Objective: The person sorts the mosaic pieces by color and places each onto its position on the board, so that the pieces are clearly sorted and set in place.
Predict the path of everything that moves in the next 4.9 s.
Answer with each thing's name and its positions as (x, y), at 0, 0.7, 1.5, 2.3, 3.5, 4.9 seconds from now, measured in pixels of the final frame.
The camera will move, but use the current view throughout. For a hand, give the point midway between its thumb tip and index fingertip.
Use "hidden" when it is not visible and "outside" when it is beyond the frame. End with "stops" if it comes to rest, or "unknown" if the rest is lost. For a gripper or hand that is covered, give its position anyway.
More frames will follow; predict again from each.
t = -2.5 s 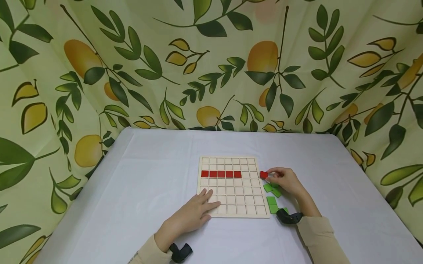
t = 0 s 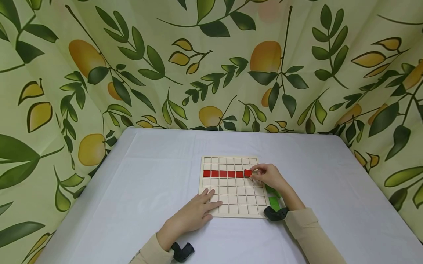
right hand: (254, 175) (254, 175) (254, 175) (264, 175) (281, 184) (283, 187)

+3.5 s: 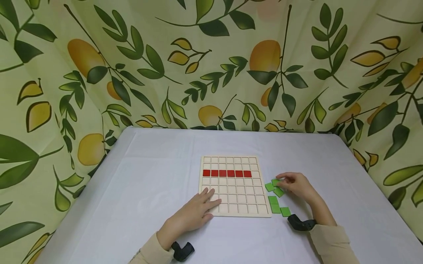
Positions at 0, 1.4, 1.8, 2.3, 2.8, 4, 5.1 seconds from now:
green square tile: (276, 183) (275, 183) (276, 183) (277, 182) (272, 181) (255, 177) (239, 177)
right hand: (280, 184) (283, 186) (283, 186) (283, 185) (278, 183) (260, 179) (244, 180)

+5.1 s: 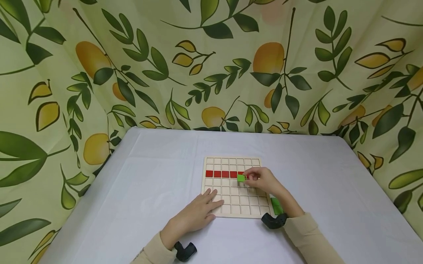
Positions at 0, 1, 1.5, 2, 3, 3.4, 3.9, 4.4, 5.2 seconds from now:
green square tile: (241, 178) (229, 179) (225, 180) (221, 179) (213, 180) (210, 181) stops
right hand: (246, 182) (234, 183) (230, 183) (225, 183) (216, 183) (214, 184) (213, 183) (212, 184) (218, 184)

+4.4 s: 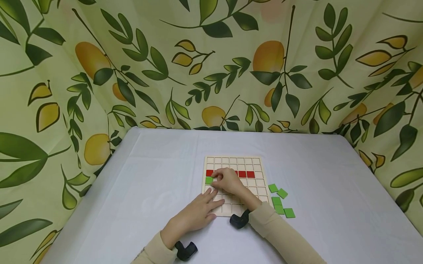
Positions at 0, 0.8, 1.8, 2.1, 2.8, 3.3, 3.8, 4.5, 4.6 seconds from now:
right hand: (213, 183) (218, 184) (237, 186) (245, 188) (260, 187) (272, 184) (279, 186) (285, 195) (285, 195)

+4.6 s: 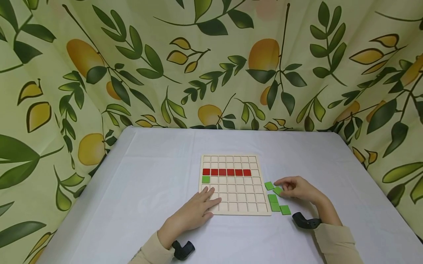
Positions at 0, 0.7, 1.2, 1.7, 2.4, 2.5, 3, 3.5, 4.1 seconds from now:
green square tile: (278, 191) (279, 189) (280, 188) (278, 183) (269, 178) (267, 177) (259, 177) (253, 177) (247, 177)
right hand: (281, 192) (285, 193) (285, 191) (283, 186) (274, 180) (272, 179) (264, 180) (258, 180) (251, 180)

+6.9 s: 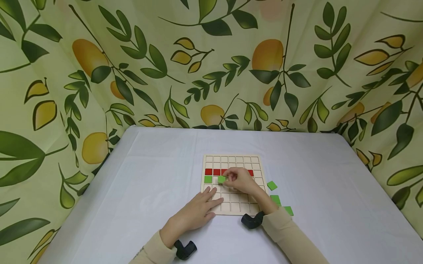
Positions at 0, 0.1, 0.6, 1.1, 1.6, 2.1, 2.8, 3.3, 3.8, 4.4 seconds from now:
right hand: (225, 182) (223, 182) (220, 182) (219, 182) (219, 182) (224, 183) (235, 187) (245, 187) (253, 186) (265, 184)

